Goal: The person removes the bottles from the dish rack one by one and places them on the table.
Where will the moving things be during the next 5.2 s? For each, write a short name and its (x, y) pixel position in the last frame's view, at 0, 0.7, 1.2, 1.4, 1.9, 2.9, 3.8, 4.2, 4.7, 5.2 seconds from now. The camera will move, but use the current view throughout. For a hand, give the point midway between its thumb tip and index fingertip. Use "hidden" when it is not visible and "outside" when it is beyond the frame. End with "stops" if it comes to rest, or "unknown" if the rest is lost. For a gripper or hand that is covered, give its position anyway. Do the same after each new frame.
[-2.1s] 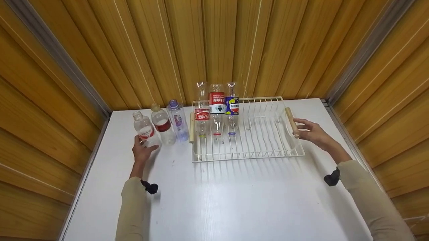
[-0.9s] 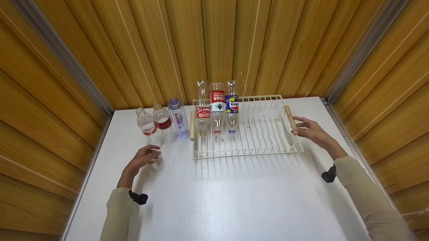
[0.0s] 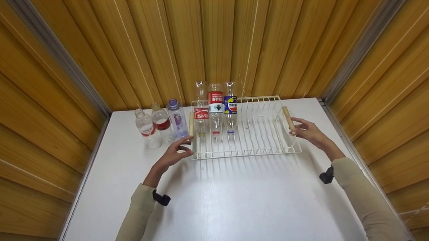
clear Pepsi bottle with blue label: (231, 108) (231, 108) (231, 108) (231, 108) (231, 108) (231, 108) (248, 104) (243, 110) (238, 127) (238, 130)
right hand: (295, 127) (295, 126) (279, 112) (264, 113) (243, 113) (238, 113) (255, 113) (258, 117) (255, 128) (255, 132)

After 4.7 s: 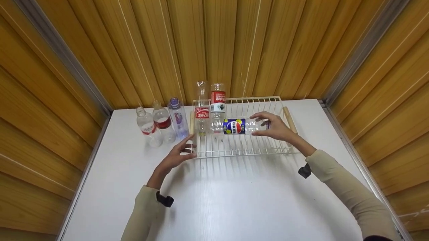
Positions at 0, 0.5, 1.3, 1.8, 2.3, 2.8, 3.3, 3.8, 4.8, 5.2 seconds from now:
clear Pepsi bottle with blue label: (239, 127) (238, 130) (230, 140) (229, 142) (207, 135) (174, 125) (149, 131) (136, 135) (133, 133) (133, 133)
left hand: (198, 146) (196, 144) (214, 146) (213, 148) (192, 146) (170, 144) (158, 148) (148, 150) (142, 146) (141, 148)
right hand: (255, 128) (255, 132) (249, 144) (252, 142) (278, 125) (293, 123) (296, 127) (295, 130) stops

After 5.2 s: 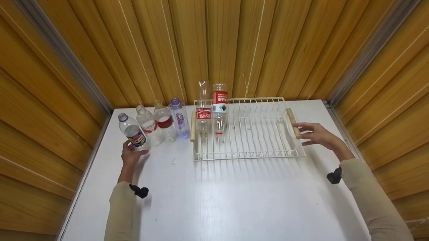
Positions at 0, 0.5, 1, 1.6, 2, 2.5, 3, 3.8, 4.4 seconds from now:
clear water bottle with red and white label: (220, 108) (220, 108) (220, 108) (220, 108) (220, 108) (220, 108) (220, 108) (219, 108) (231, 105)
left hand: (141, 148) (143, 155) (170, 151) (200, 151) (201, 154) stops
right hand: (298, 133) (298, 133) (298, 133) (298, 133) (298, 134) (278, 110) (238, 116) (223, 118) (235, 117)

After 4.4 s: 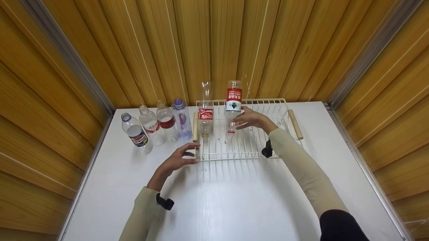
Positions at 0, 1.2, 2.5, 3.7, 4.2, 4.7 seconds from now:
clear water bottle with red and white label: (233, 106) (249, 112) (236, 141) (225, 152) (176, 145) (133, 140)
left hand: (203, 155) (203, 155) (201, 150) (210, 157) (170, 156) (137, 154)
right hand: (237, 117) (259, 124) (254, 138) (252, 142) (278, 129) (297, 125)

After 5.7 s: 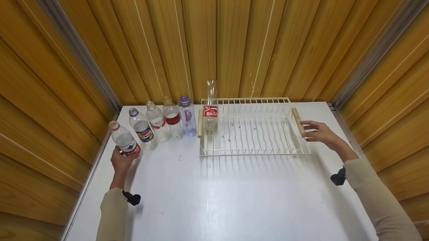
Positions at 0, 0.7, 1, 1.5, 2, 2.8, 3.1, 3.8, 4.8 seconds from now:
clear Coca-Cola bottle with red label: (210, 108) (210, 108) (210, 108) (210, 108) (210, 108) (210, 108) (210, 108) (210, 108) (247, 140)
left hand: (133, 152) (135, 149) (131, 152) (144, 162) (187, 153) (205, 143) stops
right hand: (304, 131) (305, 131) (304, 132) (304, 132) (305, 132) (304, 131) (299, 123) (242, 135) (268, 142)

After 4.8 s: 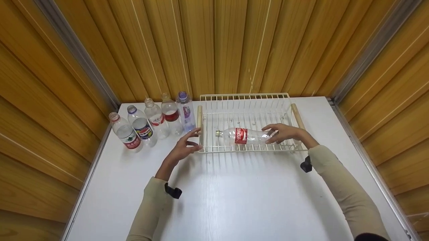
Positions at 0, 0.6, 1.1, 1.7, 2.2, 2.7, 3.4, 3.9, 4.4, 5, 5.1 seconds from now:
clear Coca-Cola bottle with red label: (247, 136) (253, 125) (259, 114) (256, 113) (250, 112) (249, 112) (251, 125) (252, 130) (246, 135) (241, 140) (241, 139)
left hand: (205, 140) (204, 140) (205, 140) (204, 140) (205, 140) (204, 139) (204, 139) (206, 136) (223, 141) (226, 145) (225, 145)
right hand: (268, 138) (275, 111) (275, 96) (263, 98) (250, 120) (254, 118) (254, 127) (254, 131) (247, 136) (245, 140) (246, 140)

